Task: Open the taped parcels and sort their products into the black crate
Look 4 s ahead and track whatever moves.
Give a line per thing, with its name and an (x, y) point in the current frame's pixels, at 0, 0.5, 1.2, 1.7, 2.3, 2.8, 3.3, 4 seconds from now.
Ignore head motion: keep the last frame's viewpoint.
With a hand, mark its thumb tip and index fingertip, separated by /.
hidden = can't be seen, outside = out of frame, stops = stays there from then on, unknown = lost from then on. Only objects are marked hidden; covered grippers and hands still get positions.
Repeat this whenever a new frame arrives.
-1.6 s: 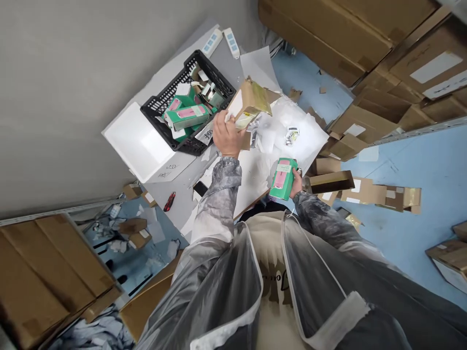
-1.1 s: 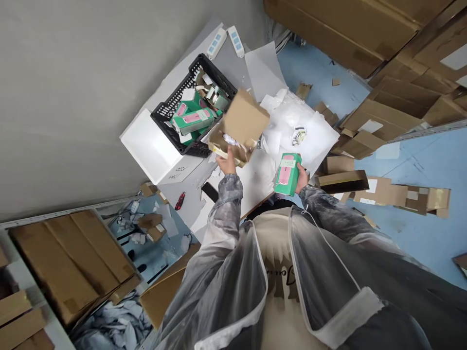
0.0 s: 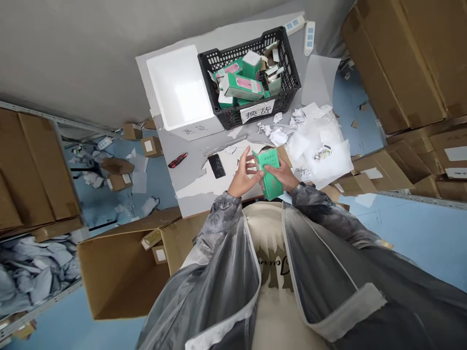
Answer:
green product box: (270, 173) (257, 160) (240, 172) (243, 173) (229, 153) (193, 154) (213, 161) (197, 180)
pink bottle: hidden hidden hidden hidden (273, 157) (287, 127) (311, 138) (253, 197)
left hand: (263, 174)/(252, 147) (225, 168)/(244, 161) (216, 178)/(214, 171) (239, 171)/(236, 164) (219, 132)/(209, 133) (171, 144)/(180, 148) (194, 154)/(202, 152) (153, 185)/(169, 180)
right hand: (262, 165)/(265, 160) (247, 162)/(255, 149) (254, 164)/(244, 165) (256, 158)/(251, 162) (273, 150)/(271, 149) (304, 112)/(296, 122) (350, 115)/(321, 124) (258, 216)/(273, 181)

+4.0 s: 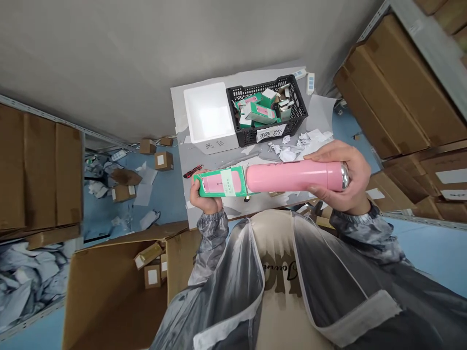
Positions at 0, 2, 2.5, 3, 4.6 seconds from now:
brown cardboard box with open flap: (282, 176) (282, 176) (277, 176) (307, 155) hidden
green product box: (221, 183) (254, 96) (253, 96) (253, 96) hidden
left hand: (194, 178)/(203, 177) (252, 190)/(247, 187) (276, 178)/(271, 182) (301, 162)/(293, 164) (205, 228)/(218, 201)
right hand: (299, 193)/(314, 162) (256, 89)/(260, 78) unknown

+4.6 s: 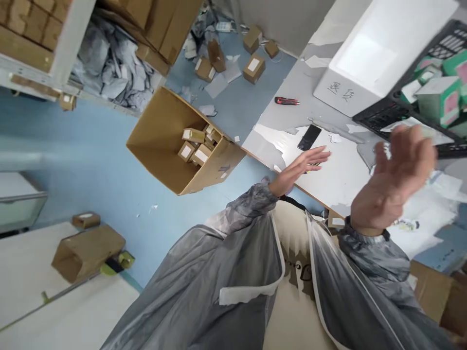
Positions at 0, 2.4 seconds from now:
left hand: (307, 160)/(329, 148) (174, 133)/(175, 127)
right hand: (386, 191)/(421, 131) (184, 103)/(194, 113)

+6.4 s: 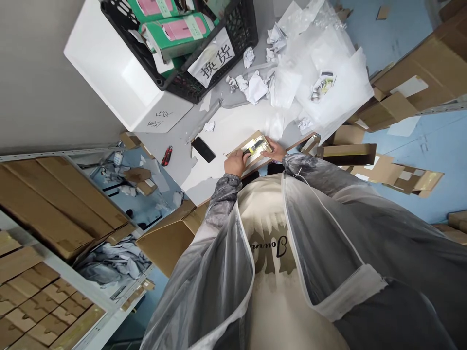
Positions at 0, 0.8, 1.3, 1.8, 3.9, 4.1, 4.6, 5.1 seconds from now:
yellow and black utility knife: (249, 152) (249, 152) (234, 164) (218, 179) (230, 174) (228, 174) (221, 168) (221, 167)
left hand: (248, 154)/(244, 156) (250, 157)/(248, 155) (233, 168)/(233, 164) (222, 179)/(220, 179) (237, 177)/(235, 171) (236, 174)/(233, 171) (238, 159)/(230, 162) unknown

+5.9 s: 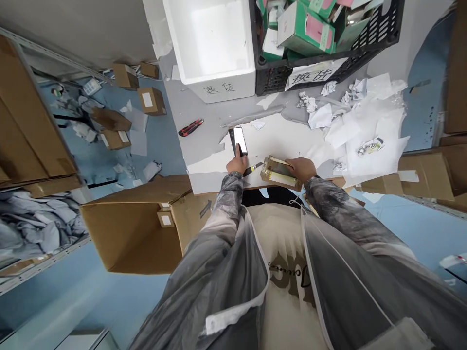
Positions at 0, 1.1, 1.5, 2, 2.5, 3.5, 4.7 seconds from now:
brown parcel with yellowish tape: (282, 172) (282, 172) (289, 170) (290, 167) (288, 165) stops
right hand: (285, 166)/(286, 166) (288, 166)/(288, 164) (299, 167)/(296, 162) (300, 164)/(295, 157) (297, 160)/(295, 155) stops

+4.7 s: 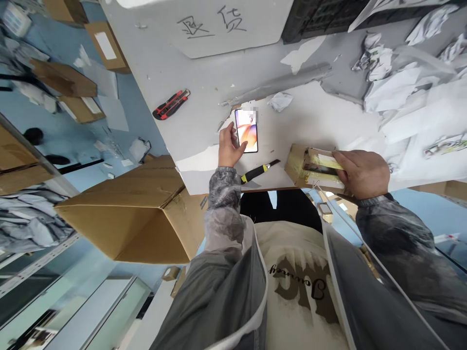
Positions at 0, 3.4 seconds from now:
brown parcel with yellowish tape: (317, 169) (305, 163)
black smartphone: (247, 130) (255, 138)
right hand: (335, 164)/(332, 154) (324, 169)/(333, 150)

